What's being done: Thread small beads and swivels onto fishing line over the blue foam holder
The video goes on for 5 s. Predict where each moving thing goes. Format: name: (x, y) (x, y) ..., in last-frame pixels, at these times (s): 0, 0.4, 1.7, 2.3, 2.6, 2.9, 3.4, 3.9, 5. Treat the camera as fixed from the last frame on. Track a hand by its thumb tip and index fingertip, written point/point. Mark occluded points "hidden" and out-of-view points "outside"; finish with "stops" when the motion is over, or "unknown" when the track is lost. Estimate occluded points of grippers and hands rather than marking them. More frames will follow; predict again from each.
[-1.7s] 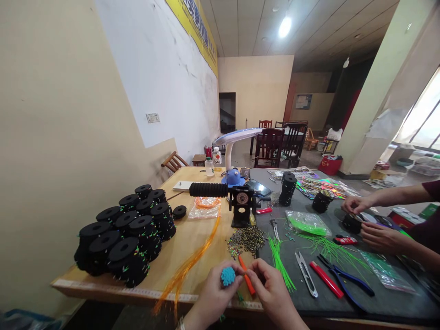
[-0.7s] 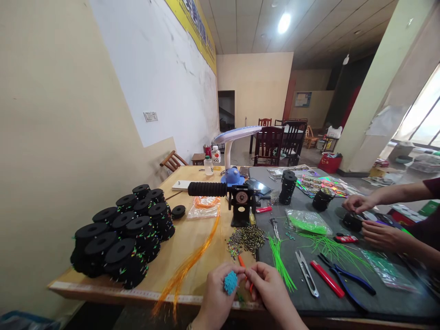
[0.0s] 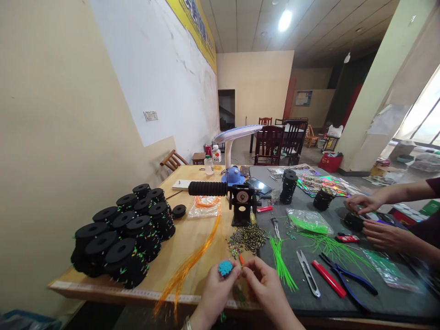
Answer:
blue foam holder: (225, 268) (229, 272) (229, 277) (225, 269) (218, 274) (212, 273) (215, 271) (220, 272) (224, 276)
orange needle tool: (242, 261) (242, 261) (242, 261) (242, 261) (237, 265) (237, 268) (222, 277) (228, 279) (237, 275)
fishing line with green beads: (239, 287) (240, 287) (240, 298) stops
left hand: (242, 265)/(239, 268) (244, 267)/(241, 273) (244, 272)/(241, 281) (238, 265)/(238, 270) (233, 267)/(232, 273) (227, 266)/(226, 271) (229, 264)/(228, 268) (233, 266)/(233, 270) (238, 269)/(235, 276)
right hand: (242, 267)/(243, 273) (243, 267)/(248, 275) (243, 269)/(249, 277) (244, 268)/(247, 278) (246, 271)/(250, 273) (250, 268)/(253, 274) (244, 273)/(246, 290) (243, 276)/(237, 272) (244, 277)/(237, 274)

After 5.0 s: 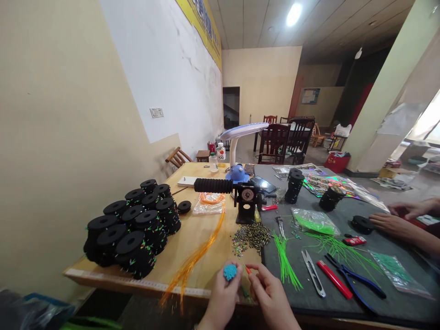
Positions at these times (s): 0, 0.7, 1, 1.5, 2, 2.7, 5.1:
blue foam holder: (230, 271) (242, 276) (234, 271) (235, 270) (235, 279) (240, 302) (229, 280)
orange needle tool: (249, 271) (253, 272) (254, 271) (257, 275) (261, 281) (269, 304) (254, 279)
blue-handled pliers: (350, 276) (350, 276) (350, 276) (350, 276) (350, 276) (350, 276) (338, 289)
left hand: (243, 266)/(240, 272) (238, 276)/(246, 269) (245, 266)/(245, 273) (248, 265)/(243, 275) (251, 273)/(248, 277) (255, 300)/(258, 302) (251, 278)/(246, 284)
right hand: (249, 273)/(242, 270) (253, 273)/(248, 276) (253, 274)/(251, 281) (255, 278)/(255, 288) (260, 280)/(260, 291) (263, 303)/(263, 312) (330, 299)/(333, 281)

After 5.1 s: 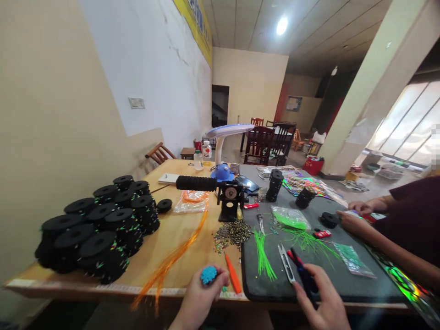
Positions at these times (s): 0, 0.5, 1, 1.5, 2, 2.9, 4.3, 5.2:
blue foam holder: (208, 275) (209, 275) (212, 274) (217, 283) (220, 275) (215, 282) (212, 280) (210, 278)
blue-handled pliers: (305, 275) (277, 283) (249, 291) (246, 281) (302, 270) (323, 270) stops
silver thread snips: (286, 263) (286, 263) (286, 263) (286, 263) (286, 263) (283, 254) hidden (283, 264)
left hand: (229, 272)/(224, 278) (229, 272)/(226, 276) (231, 275)/(228, 273) (233, 282)/(231, 284) (238, 274)/(234, 278) (237, 275)/(231, 284) (232, 274)/(227, 279) (228, 271)/(224, 280)

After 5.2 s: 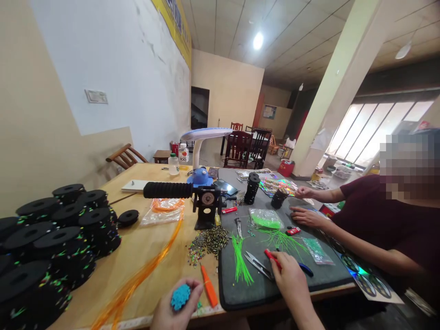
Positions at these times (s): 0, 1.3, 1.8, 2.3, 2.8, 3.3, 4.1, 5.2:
blue foam holder: (181, 296) (191, 288) (190, 289) (190, 290) (188, 290) (188, 290) (186, 289) (182, 293)
red lighter: (270, 257) (217, 283) (217, 283) (217, 282) (216, 281) (262, 254) (270, 265) (270, 265)
left hand: (201, 284)/(197, 294) (204, 277)/(207, 281) (203, 278)/(206, 282) stops
right hand: (271, 258)/(268, 256) (218, 259)/(213, 293) (217, 259)/(212, 292) (218, 258)/(212, 293) (217, 258)/(211, 293) (262, 255)/(262, 258) (209, 279)/(197, 276) (208, 283)/(203, 286)

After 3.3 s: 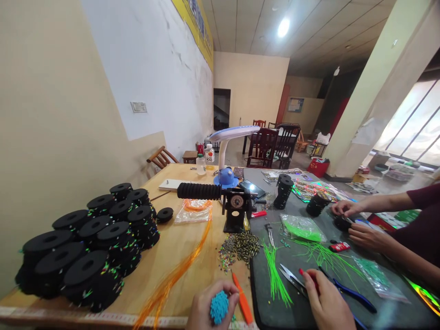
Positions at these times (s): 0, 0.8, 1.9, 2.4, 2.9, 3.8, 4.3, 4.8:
blue foam holder: (223, 304) (221, 302) (217, 305) (214, 304) (210, 302) (201, 316) outside outside
red lighter: (304, 274) (316, 285) stops
fishing line with green beads: hidden (233, 320) (232, 318) (231, 317) (231, 315) (227, 309) outside outside
right hand: (304, 275)/(303, 278) (244, 295)/(232, 289) (243, 299)/(237, 301) (240, 298)/(234, 300) (238, 304)/(232, 307) (235, 307)/(228, 305) (256, 313)/(253, 316) (258, 312)/(254, 314)

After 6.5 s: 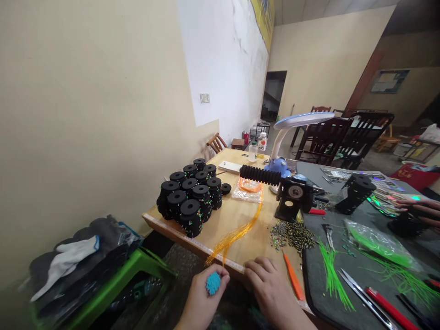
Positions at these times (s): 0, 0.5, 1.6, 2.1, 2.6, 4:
blue foam holder: (213, 283) (214, 279) hidden hidden (280, 321) (300, 305)
right hand: (250, 279)/(241, 273) (265, 290)/(247, 276) (369, 299)/(365, 304) (352, 294)/(350, 299) (360, 290)/(369, 305) (405, 313)/(395, 311)

